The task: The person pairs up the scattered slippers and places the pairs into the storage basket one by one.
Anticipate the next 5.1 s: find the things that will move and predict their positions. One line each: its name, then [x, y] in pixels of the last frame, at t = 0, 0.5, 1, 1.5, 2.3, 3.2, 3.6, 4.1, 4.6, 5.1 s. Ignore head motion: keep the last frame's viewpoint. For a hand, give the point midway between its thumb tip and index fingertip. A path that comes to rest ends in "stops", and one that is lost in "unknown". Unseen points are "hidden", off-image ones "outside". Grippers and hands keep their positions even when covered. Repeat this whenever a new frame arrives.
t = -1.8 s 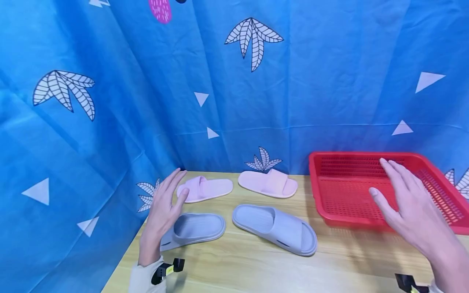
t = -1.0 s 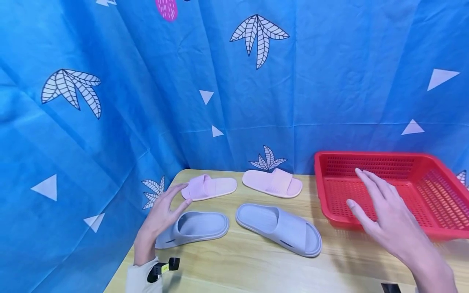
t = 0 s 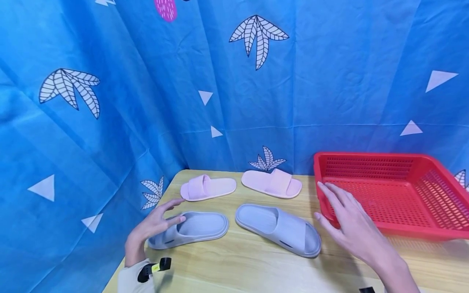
left hand: [180, 210] [179, 215] [179, 221] [181, 227] [181, 226] [181, 228] [182, 229] [185, 229] [184, 226] [180, 221]
right hand: [314, 201] [305, 206] [296, 210] [289, 216] [279, 221] [274, 226] [275, 228] [277, 229] [277, 228] [277, 221]

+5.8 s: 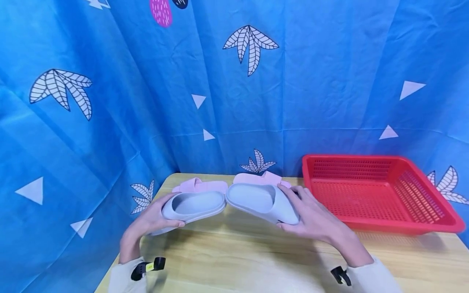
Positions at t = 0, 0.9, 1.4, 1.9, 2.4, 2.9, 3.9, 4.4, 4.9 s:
gray slide slipper: [185, 211] [203, 189] [213, 180] [211, 180] [218, 179] [222, 180] [227, 179] stops
gray slide slipper: [272, 204] [305, 183] [317, 177] [323, 179] [316, 181] [311, 184] [303, 185] [299, 186] [295, 186]
left hand: [179, 209] [197, 189] [205, 182] [203, 182] [209, 181] [214, 182] [217, 181] [219, 181] unknown
right hand: [275, 206] [311, 188] [327, 186] [335, 187] [332, 187] [328, 190] [319, 190] [314, 190] [311, 190]

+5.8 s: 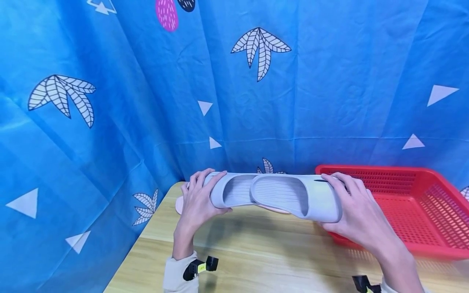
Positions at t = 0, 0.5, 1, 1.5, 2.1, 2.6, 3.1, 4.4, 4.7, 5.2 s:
gray slide slipper: [235, 190] [239, 191] [240, 191] [240, 192] [238, 192] [240, 195] [241, 197] [242, 197] [246, 197] [250, 200]
gray slide slipper: [301, 196] [299, 198] [295, 200] [294, 201] [290, 201] [286, 204] [282, 205] stops
left hand: [226, 191] [230, 193] [232, 193] [234, 194] [233, 194] [241, 196] [243, 197] [246, 198] [250, 199] [254, 202]
right hand: [319, 202] [317, 204] [316, 205] [315, 205] [311, 207] [307, 209] [301, 210] [297, 211] stops

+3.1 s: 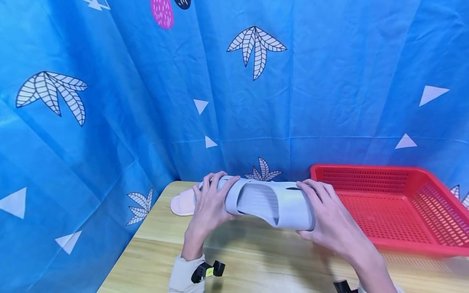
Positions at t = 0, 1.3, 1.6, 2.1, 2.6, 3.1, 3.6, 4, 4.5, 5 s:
gray slide slipper: [237, 196] [238, 196] [242, 197] [246, 199] [250, 201] [252, 202] [252, 203] [253, 202] [251, 201] [249, 200]
left hand: [238, 197] [241, 197] [245, 198] [250, 201] [255, 203] [257, 204] [256, 205] [255, 203] [251, 201] [250, 201]
right hand: [296, 209] [293, 211] [292, 211] [291, 211] [290, 211] [289, 211] [287, 212] [290, 211] [306, 208] [321, 209]

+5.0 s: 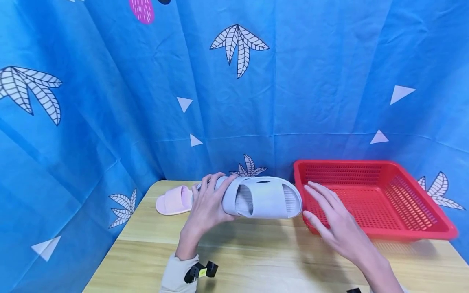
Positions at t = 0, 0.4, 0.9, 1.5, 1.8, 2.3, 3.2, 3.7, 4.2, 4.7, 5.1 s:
gray slide slipper: [234, 197] [235, 196] [234, 197] [234, 196] [234, 197] [234, 197] [236, 196] [243, 195] [259, 192] [276, 188] [294, 184]
gray slide slipper: [259, 199] [260, 199] [259, 199] [259, 199] [259, 199] [259, 199] [261, 195] [267, 190] [284, 182] [305, 176] [325, 171]
left hand: [235, 197] [236, 197] [235, 198] [235, 198] [236, 198] [236, 198] [237, 197] [242, 196] [256, 192] [273, 185] [289, 181]
right hand: [302, 203] [319, 206] [338, 213] [361, 221] [368, 223] [374, 228] [378, 232] stops

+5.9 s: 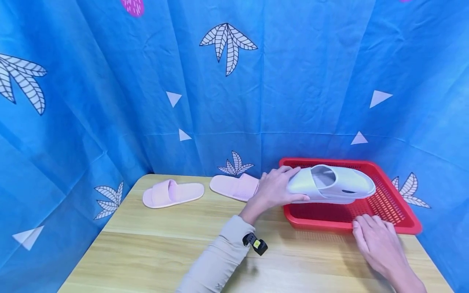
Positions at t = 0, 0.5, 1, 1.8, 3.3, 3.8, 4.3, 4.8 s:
gray slide slipper: [311, 186] [319, 191] [327, 200] [332, 209] [324, 210] stops
gray slide slipper: [338, 182] [345, 190] [348, 202] [355, 210] stops
left hand: [302, 183] [310, 189] [315, 198] [319, 209] [281, 197] [267, 197] [255, 196] [241, 190]
right hand: [352, 226] [350, 226] [351, 227] [350, 228] [349, 225] [344, 221] [335, 213] [322, 202]

